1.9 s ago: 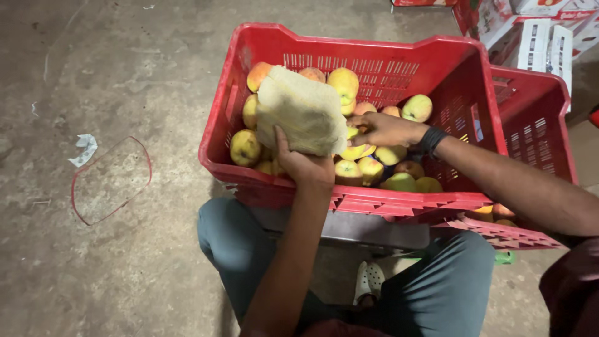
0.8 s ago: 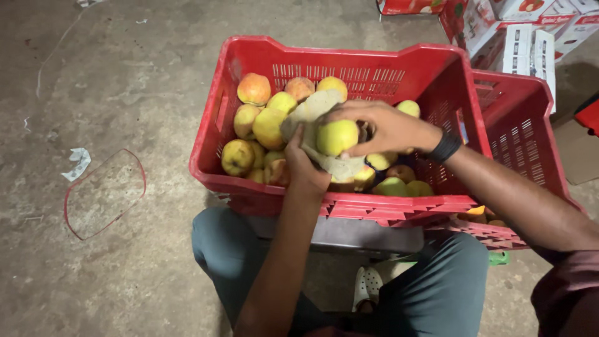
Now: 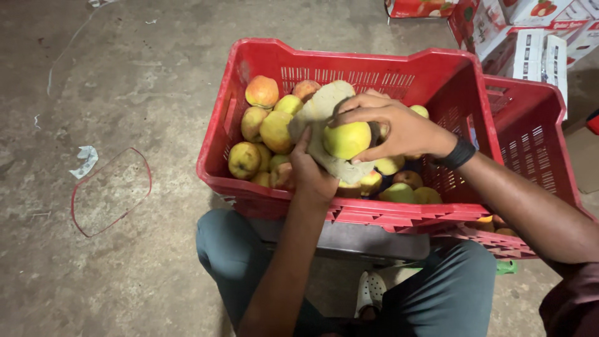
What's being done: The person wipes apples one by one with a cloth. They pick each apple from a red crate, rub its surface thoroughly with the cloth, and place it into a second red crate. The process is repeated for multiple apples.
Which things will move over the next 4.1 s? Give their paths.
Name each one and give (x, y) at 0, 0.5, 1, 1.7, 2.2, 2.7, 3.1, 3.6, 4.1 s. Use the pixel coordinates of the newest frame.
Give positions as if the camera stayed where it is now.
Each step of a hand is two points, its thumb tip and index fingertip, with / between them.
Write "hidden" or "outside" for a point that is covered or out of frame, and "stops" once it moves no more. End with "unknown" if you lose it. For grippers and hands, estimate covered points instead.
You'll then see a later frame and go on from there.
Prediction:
beige wiping cloth: (326, 129) (331, 143) (341, 139) (342, 141) (329, 127) (336, 140) (347, 140) (338, 145) (342, 151)
yellow-green apple with orange blush: (347, 138) (344, 122) (353, 102) (354, 102) (354, 135) (363, 126) (370, 101) (350, 124) (348, 121)
right hand: (355, 160)/(336, 123) (359, 125)/(352, 87) (355, 130)/(355, 83) (359, 128)/(358, 73) (365, 157)/(353, 115) (371, 150)/(361, 105) (364, 132)/(364, 78) (368, 148)/(351, 101) (361, 145)/(351, 97)

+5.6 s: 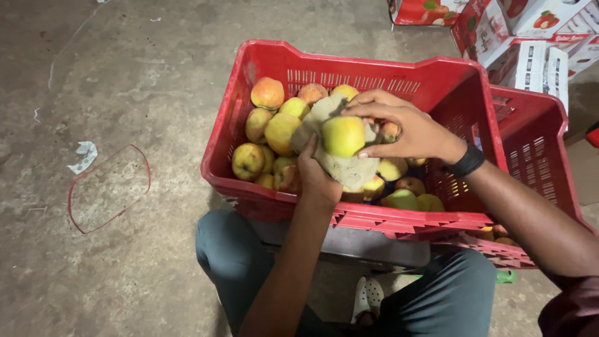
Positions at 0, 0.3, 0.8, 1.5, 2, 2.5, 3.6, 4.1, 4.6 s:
beige wiping cloth: (339, 157) (330, 150) (331, 150) (329, 146) (327, 140) (332, 155) (330, 146) (332, 141) (341, 161)
yellow-green apple with orange blush: (343, 136) (346, 134) (346, 137) (347, 144) (347, 147) (347, 142) (348, 142) (352, 144) (350, 140)
right hand: (361, 155)/(345, 113) (357, 159)/(346, 117) (359, 159)/(342, 114) (357, 166)/(341, 123) (358, 167)/(340, 124) (357, 165)/(339, 121) (359, 162)/(343, 118) (363, 159)/(349, 118) (366, 161)/(349, 116)

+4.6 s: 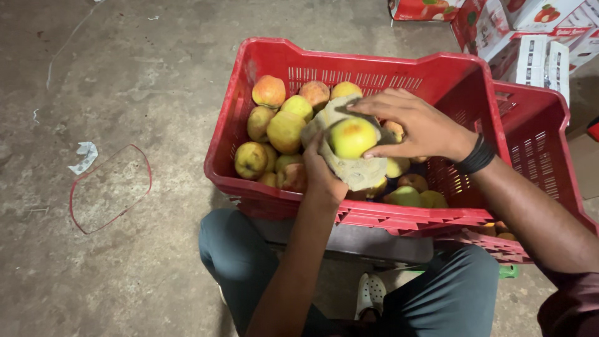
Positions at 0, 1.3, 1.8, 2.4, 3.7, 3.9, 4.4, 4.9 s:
beige wiping cloth: (343, 159) (333, 136) (333, 137) (337, 154) (340, 152) (330, 138) (331, 141) (343, 150)
right hand: (369, 159)/(352, 113) (365, 166)/(349, 120) (366, 167)/(343, 122) (363, 162)/(344, 103) (361, 159)/(348, 107) (366, 168)/(346, 121) (361, 165)/(345, 116) (369, 151)/(355, 107)

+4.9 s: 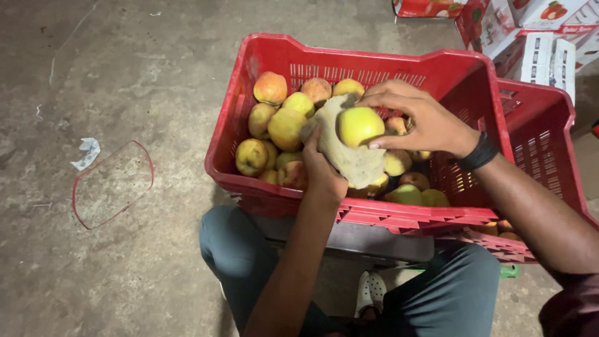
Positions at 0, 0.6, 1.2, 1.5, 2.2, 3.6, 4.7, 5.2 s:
beige wiping cloth: (344, 148) (352, 147) (357, 133) (355, 134) (342, 119) (372, 126) (374, 139) (367, 145)
yellow-green apple with orange blush: (361, 126) (370, 120) (420, 84) (560, 83) hidden hidden hidden hidden
pale green apple: (429, 118) (429, 118) (429, 118) (429, 118) (429, 118) (425, 73) (382, 122) (379, 136)
left hand: (318, 127)/(338, 113) (325, 126)/(349, 112) (320, 126)/(340, 113) (321, 128)/(342, 115) (325, 126)/(328, 113) (331, 84)/(366, 91) (339, 99)/(362, 97) (329, 97)/(360, 88)
right hand: (371, 149)/(357, 105) (376, 138)/(369, 97) (412, 108)/(419, 57) (538, 89)/(562, 72) (555, 94)/(559, 84) (418, 69)/(420, 45) (385, 108)/(373, 88) (377, 132)/(358, 105)

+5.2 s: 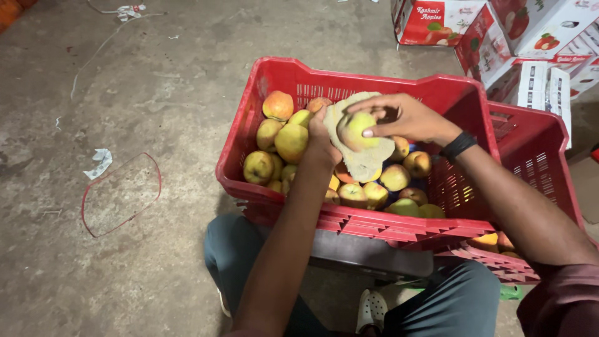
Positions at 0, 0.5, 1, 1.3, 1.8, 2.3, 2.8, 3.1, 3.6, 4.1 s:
beige wiping cloth: (360, 152) (361, 151) (356, 152) (358, 145) (358, 157) (359, 155) (358, 152) (355, 149) stops
pale green apple: (358, 130) (357, 128) (358, 131) (361, 119) (360, 130) (356, 127) (353, 127) (358, 121) (359, 123) (351, 118)
left hand: (325, 106)/(353, 99) (323, 106)/(348, 98) (323, 107)/(349, 99) (324, 104)/(347, 99) (328, 109)/(348, 108) (325, 114)/(346, 109) (321, 114)/(342, 107) (319, 112)/(340, 104) stops
right hand: (365, 136)/(349, 112) (359, 145)/(345, 110) (366, 144)/(349, 106) (366, 135)/(358, 99) (362, 149)/(348, 114) (363, 146)/(348, 110) (364, 143)/(351, 103) (359, 143)/(349, 100) (366, 136)/(351, 107) (360, 122)/(356, 90)

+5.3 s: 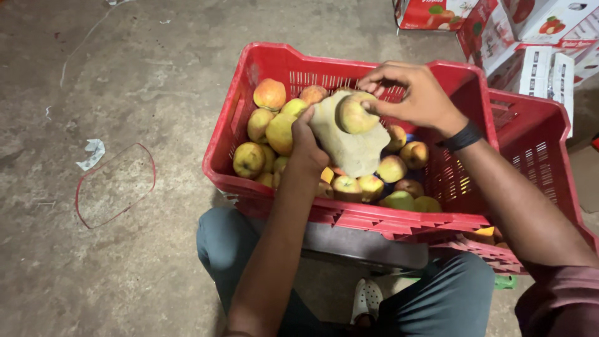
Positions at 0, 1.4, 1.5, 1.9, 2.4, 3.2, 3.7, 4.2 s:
beige wiping cloth: (349, 139) (354, 153) (355, 153) (353, 140) (350, 143) (341, 140) (338, 156) (341, 146)
pale green apple: (358, 112) (342, 126) (343, 124) (353, 95) (349, 109) (346, 106) (327, 128) (339, 112)
left hand: (312, 106)/(334, 99) (315, 115)/(336, 106) (315, 114)/(335, 105) (314, 111)/(338, 103) (312, 109)/(332, 100) (311, 110)/(328, 103) (295, 126)/(320, 113) (301, 121)/(324, 108)
right hand: (365, 106)/(359, 82) (349, 135)/(337, 95) (351, 139)/(335, 103) (355, 124)/(355, 74) (351, 134)/(345, 86) (349, 131)/(340, 83) (345, 147)/(328, 97) (341, 137)/(334, 92)

